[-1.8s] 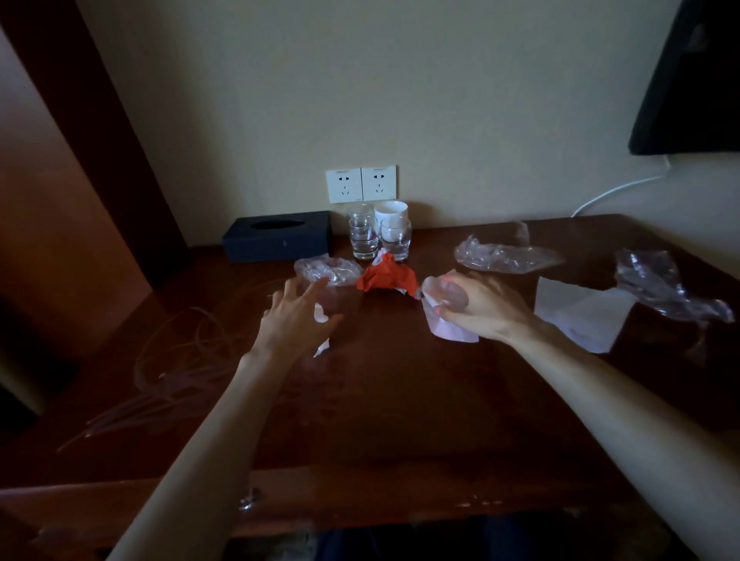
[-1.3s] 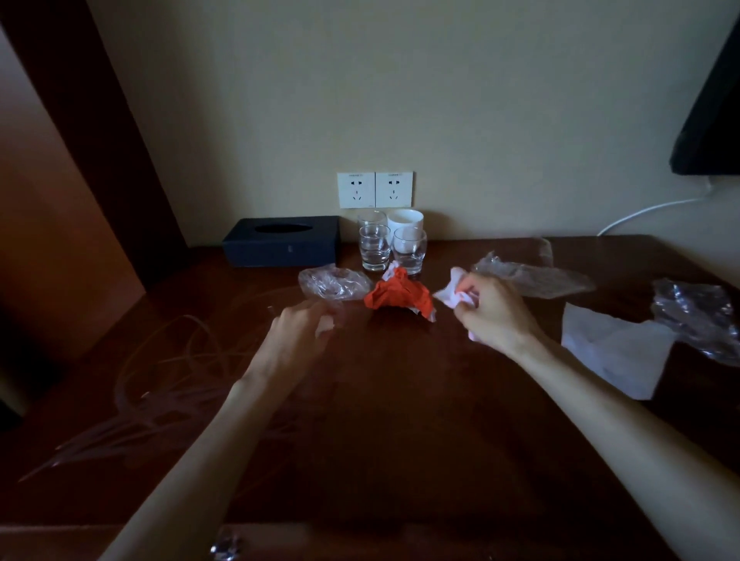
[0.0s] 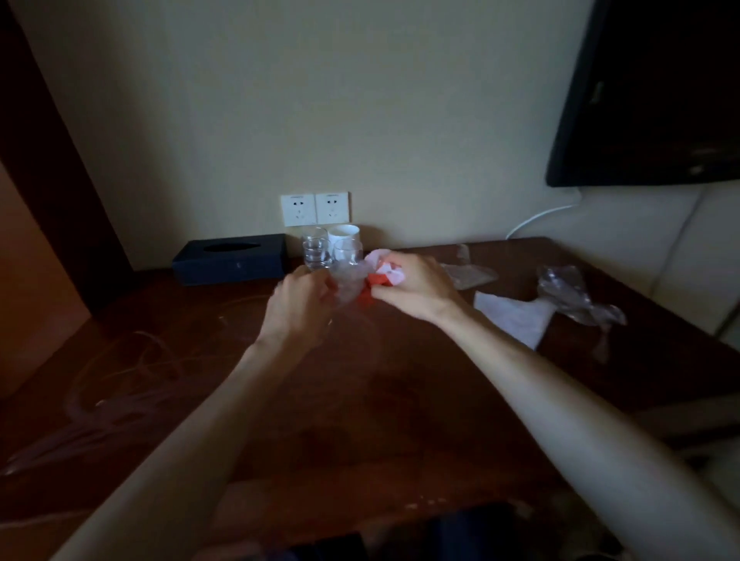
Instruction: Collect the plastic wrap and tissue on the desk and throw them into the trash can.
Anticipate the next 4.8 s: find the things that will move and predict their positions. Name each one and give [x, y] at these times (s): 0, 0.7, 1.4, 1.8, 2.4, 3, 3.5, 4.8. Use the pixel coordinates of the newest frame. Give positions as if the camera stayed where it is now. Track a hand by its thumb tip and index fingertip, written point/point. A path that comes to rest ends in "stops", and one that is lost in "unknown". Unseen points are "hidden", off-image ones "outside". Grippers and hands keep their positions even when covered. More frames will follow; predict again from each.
crumpled white tissue: [385, 266] outside outside hidden hidden hidden hidden hidden
crumpled red wrapper: [376, 281] outside outside hidden hidden hidden hidden hidden
small clear plastic wrap: [346, 280] outside hidden hidden hidden hidden hidden hidden
long clear plastic wrap: [467, 274] [467, 274] [467, 274] [467, 274] [467, 274] [467, 274] [467, 274] [558, 350]
crinkled clear plastic wrap: [575, 298] [575, 298] [575, 298] [575, 298] [557, 289] [550, 305] [502, 268] [566, 331]
flat white tissue: [516, 317] [516, 317] [516, 317] [516, 317] [516, 317] [518, 321] [429, 290] [515, 376]
left hand: [321, 297]/[328, 289] outside outside/[623, 546] [623, 547]/[619, 532] [565, 334]/[564, 324] [511, 306]/[510, 306] [420, 283]/[416, 276] [491, 361]/[485, 352]
right hand: [374, 290]/[377, 277] outside outside [626, 542]/[616, 522] [597, 326]/[595, 313] [566, 317]/[552, 285] [515, 273]/[519, 281] [605, 374]/[591, 331]

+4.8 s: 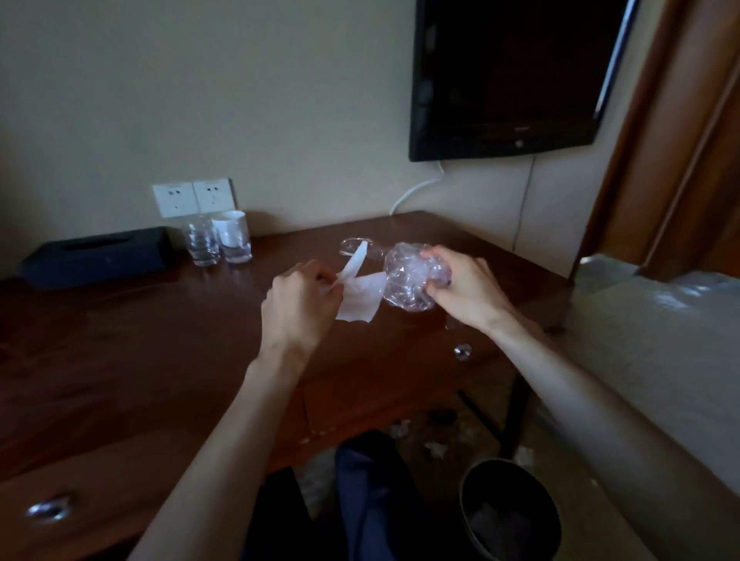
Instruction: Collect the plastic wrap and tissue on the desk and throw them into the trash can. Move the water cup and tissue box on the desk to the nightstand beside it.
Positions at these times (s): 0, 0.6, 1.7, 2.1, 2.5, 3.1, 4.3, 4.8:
long clear plastic wrap: [407, 278] [598, 443] hidden hidden hidden hidden hidden hidden
crinkled clear plastic wrap: [428, 273] [610, 440] hidden hidden hidden hidden hidden hidden
flat white tissue: [358, 293] [524, 475] hidden hidden hidden hidden hidden hidden
clear drinking glass: [202, 245] [202, 245] [202, 245] [202, 245] [202, 245] [201, 239] outside outside
clear drinking glass: [236, 244] [236, 244] [236, 244] [236, 244] [236, 244] [228, 242] outside outside
left hand: [339, 285]/[336, 280] [521, 450]/[513, 448] [466, 418]/[471, 411] [345, 361]/[346, 344] [200, 271]/[192, 269] [209, 240]/[185, 221] outside outside
right hand: [433, 284]/[421, 253] [622, 452]/[615, 428] [491, 436]/[491, 430] [370, 345]/[364, 326] [243, 256]/[245, 236] [210, 238]/[227, 209] outside outside

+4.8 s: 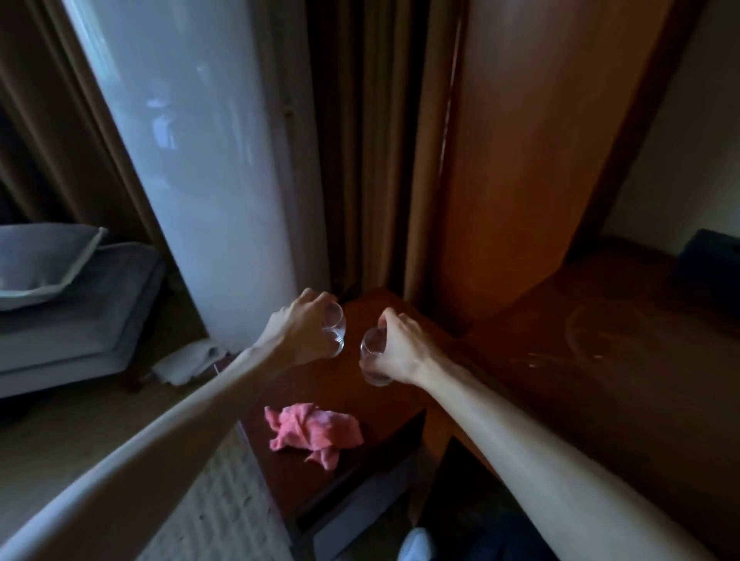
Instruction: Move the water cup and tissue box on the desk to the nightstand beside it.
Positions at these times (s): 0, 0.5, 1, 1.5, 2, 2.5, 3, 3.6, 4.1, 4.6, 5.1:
clear drinking glass: [330, 330] [331, 359] [326, 343] [329, 330] stops
clear drinking glass: [376, 356] [364, 367] [354, 373] [346, 345] stops
clear drinking glass: outside outside outside outside outside outside outside outside outside outside [492, 262]
white ceramic mug: outside outside outside outside outside outside outside outside outside outside [570, 315]
left hand: [338, 343]/[339, 312] [339, 372]/[338, 340] [327, 353]/[329, 331] [324, 333]/[327, 319] [370, 275]/[360, 271] outside outside outside outside outside [508, 288]/[511, 218]
right hand: [363, 353]/[381, 316] [355, 368]/[368, 340] [344, 384]/[361, 348] [337, 351]/[356, 321] [388, 283]/[389, 256] outside outside outside outside outside [520, 313]/[556, 244]

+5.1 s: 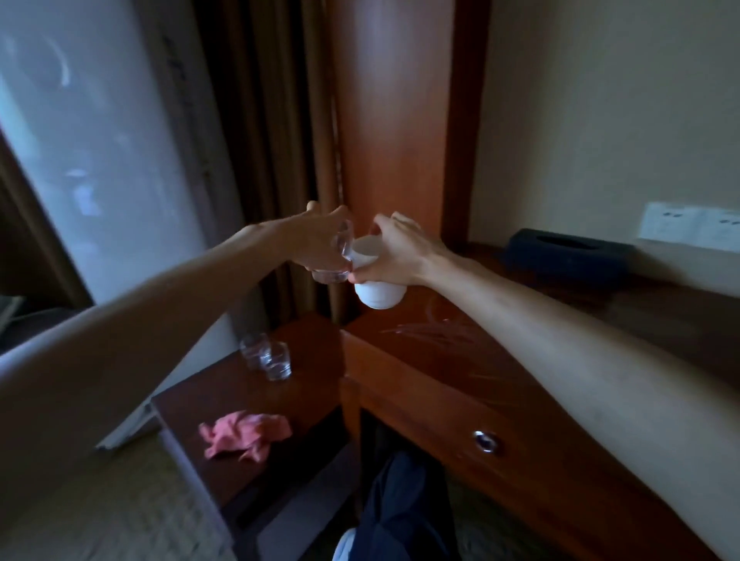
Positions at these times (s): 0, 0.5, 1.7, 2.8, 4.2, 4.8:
clear drinking glass: [333, 252] [262, 303] [280, 332] stops
white ceramic mug: [378, 275] [297, 327] [310, 346] [302, 342] stops
left hand: [349, 268]/[350, 226] [266, 316]/[274, 287] [284, 329]/[281, 327] [293, 309]/[292, 307] [556, 256]/[561, 230] [544, 247]/[553, 223]
right hand: [347, 278]/[373, 237] [284, 332]/[296, 301] [302, 348]/[321, 327] [306, 323]/[314, 304] [562, 254]/[583, 255] [554, 244]/[572, 239]

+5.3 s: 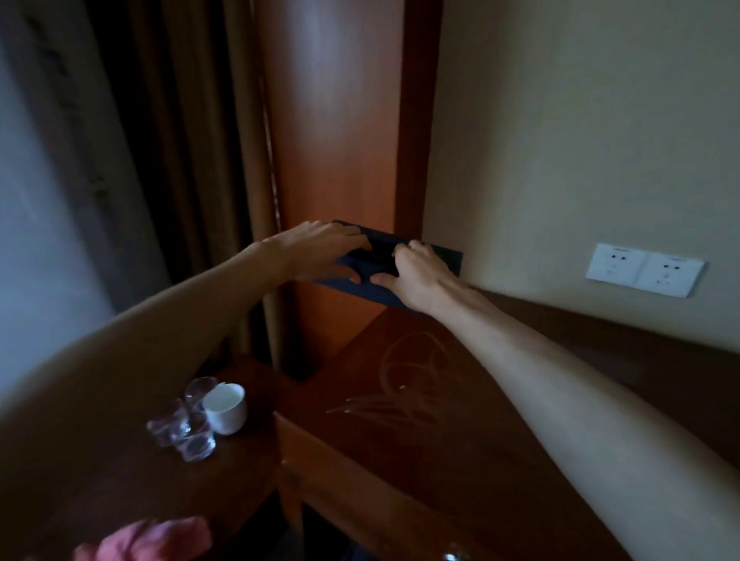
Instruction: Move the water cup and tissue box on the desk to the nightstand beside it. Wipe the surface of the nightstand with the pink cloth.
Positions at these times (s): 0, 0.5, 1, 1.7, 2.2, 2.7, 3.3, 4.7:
dark blue tissue box: [379, 264] [247, 324] [255, 363] [257, 376] [259, 381] [254, 388] stops
pink cloth: [148, 541] [148, 541] [148, 541] [148, 541] [148, 541] [148, 541] outside [112, 489]
left hand: [359, 273]/[368, 245] [219, 331]/[234, 304] [238, 370]/[252, 351] [251, 369]/[251, 351] [253, 380]/[244, 354] [200, 366]/[188, 371] outside outside/[38, 535]
right hand: [373, 273]/[396, 262] [234, 329]/[252, 322] [250, 371]/[266, 361] [260, 373]/[275, 363] [256, 390]/[278, 367] [219, 387]/[229, 361] outside/[138, 538] [99, 501]/[82, 502]

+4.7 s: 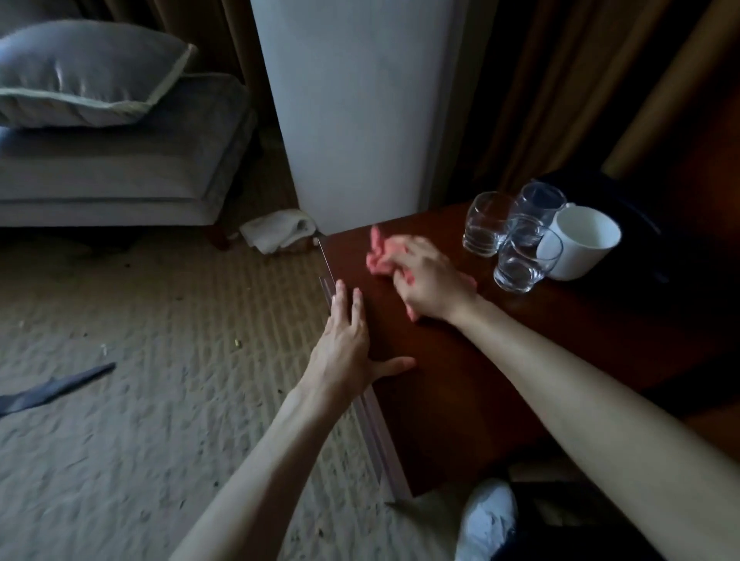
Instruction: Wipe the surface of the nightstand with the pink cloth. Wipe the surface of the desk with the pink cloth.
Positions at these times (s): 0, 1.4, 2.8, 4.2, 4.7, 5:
pink cloth: [407, 268] hidden outside outside outside outside
left hand: [414, 356]/[353, 279] outside outside outside outside outside

